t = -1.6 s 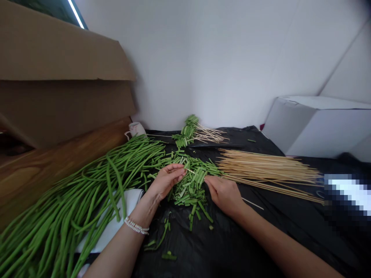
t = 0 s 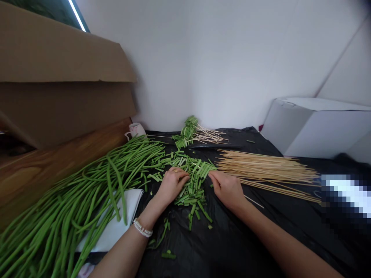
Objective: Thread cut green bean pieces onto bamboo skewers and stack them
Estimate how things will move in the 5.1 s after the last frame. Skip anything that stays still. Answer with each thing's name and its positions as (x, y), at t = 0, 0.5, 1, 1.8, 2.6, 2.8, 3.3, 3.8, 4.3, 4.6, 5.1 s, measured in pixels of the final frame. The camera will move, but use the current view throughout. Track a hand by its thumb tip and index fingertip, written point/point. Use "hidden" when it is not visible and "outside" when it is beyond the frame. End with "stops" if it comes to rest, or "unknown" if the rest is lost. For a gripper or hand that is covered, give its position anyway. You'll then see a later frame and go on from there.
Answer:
bamboo skewer with green bean pieces: (205, 170) (201, 174) (199, 175) (199, 176) (200, 173) (200, 173) (198, 175) (198, 175) (198, 176) stops
left hand: (189, 178)/(192, 177) (186, 170)/(183, 166) (189, 173)/(186, 168) (185, 170)/(186, 168) (174, 174)/(172, 176) (178, 169)/(178, 169) (184, 171)/(184, 167) (185, 171)/(184, 168) (185, 172)/(184, 169) (186, 174)/(184, 171) (188, 176)/(186, 174)
right hand: (211, 176)/(208, 175) (209, 179)/(205, 180) (208, 180)/(204, 182) (207, 181)/(203, 182) (208, 179)/(204, 181) (208, 180)/(204, 181) (207, 181)/(203, 182) (207, 182)/(203, 183) stops

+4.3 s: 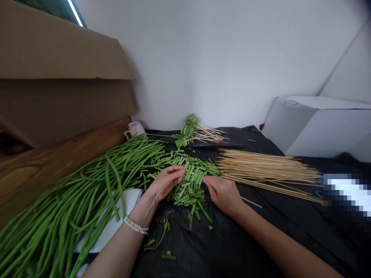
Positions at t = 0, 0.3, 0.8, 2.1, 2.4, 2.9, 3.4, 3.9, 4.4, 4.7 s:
left hand: (185, 172)/(184, 169) (186, 174)/(184, 171) (188, 176)/(186, 174) (183, 169)/(183, 169) (184, 170)/(183, 168) (185, 171)/(184, 169) (185, 172)/(184, 170) (187, 174)/(185, 173) (178, 176)/(176, 177) (179, 183)/(177, 183)

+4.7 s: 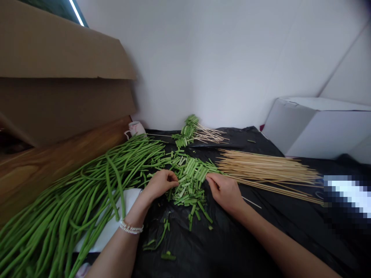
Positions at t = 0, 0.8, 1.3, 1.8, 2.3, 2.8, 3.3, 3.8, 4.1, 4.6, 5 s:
bamboo skewer with green bean pieces: (199, 171) (195, 174) stops
left hand: (180, 183)/(178, 183) (183, 170)/(183, 168) (185, 174)/(184, 172) (185, 175)/(184, 172) (184, 169)/(183, 168) (183, 169)/(182, 166) (184, 170)/(183, 169) (186, 171)/(184, 170) (183, 167)/(180, 167) (187, 172)/(184, 170) (189, 174)/(186, 173)

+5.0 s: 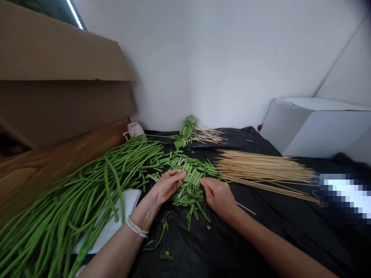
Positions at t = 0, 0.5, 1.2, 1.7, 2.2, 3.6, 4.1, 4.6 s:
bamboo skewer with green bean pieces: (194, 176) (194, 175) (193, 174) (194, 174) (185, 165) (189, 125) (189, 125) hidden
left hand: (187, 174)/(184, 173) (186, 171)/(183, 168) (176, 168)/(178, 162) (185, 169)/(184, 166) (172, 161)/(173, 161) (168, 159)/(176, 166) stops
right hand: (204, 184)/(198, 184) (204, 182)/(198, 182) (204, 182)/(199, 182) (203, 181)/(198, 181) (210, 173)/(208, 176) (205, 132)/(205, 133) (198, 135)/(200, 133) (249, 146)/(245, 149)

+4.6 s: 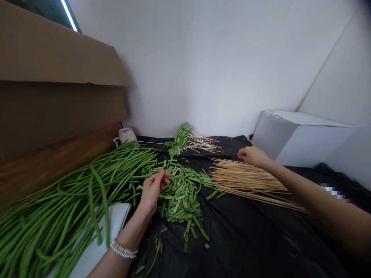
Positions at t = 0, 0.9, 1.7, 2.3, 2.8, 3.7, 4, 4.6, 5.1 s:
bamboo skewer: hidden hidden (191, 172) (203, 185) (209, 183) (200, 187) (200, 187) (200, 188) (200, 191)
cut green bean piece: hidden hidden hidden hidden hidden (181, 177) (183, 179) (183, 180) (184, 184)
left hand: (166, 170)/(171, 176) (173, 177)/(175, 180) (169, 192)/(176, 190) (169, 187)/(176, 185) (190, 197)/(190, 193) (181, 181)/(181, 182) (183, 182)/(182, 182) (184, 184)/(183, 179) (184, 186)/(184, 182)

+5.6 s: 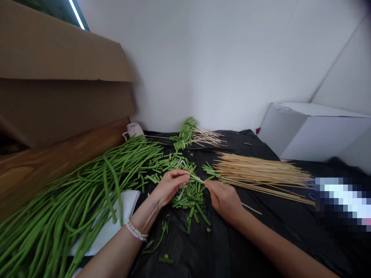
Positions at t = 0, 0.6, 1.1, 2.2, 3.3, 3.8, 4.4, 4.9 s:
bamboo skewer: (203, 182) (200, 185) (210, 172) (203, 179) (202, 181) (205, 175) stops
cut green bean piece: (190, 175) (200, 185) (209, 172) (203, 179) (202, 180) (204, 175) stops
cut green bean piece: hidden hidden hidden (185, 169) (188, 174) (202, 174) stops
left hand: (189, 177)/(188, 174) (200, 189)/(200, 185) (188, 182)/(190, 179) (186, 173)/(183, 169) (189, 176)/(188, 175) (192, 179)/(192, 180) (192, 193)/(190, 190) (193, 184)/(198, 177)
right hand: (209, 187)/(202, 185) (206, 190)/(200, 192) (215, 177)/(211, 176) (210, 183)/(204, 181) (209, 186)/(203, 188) (211, 181)/(205, 181) stops

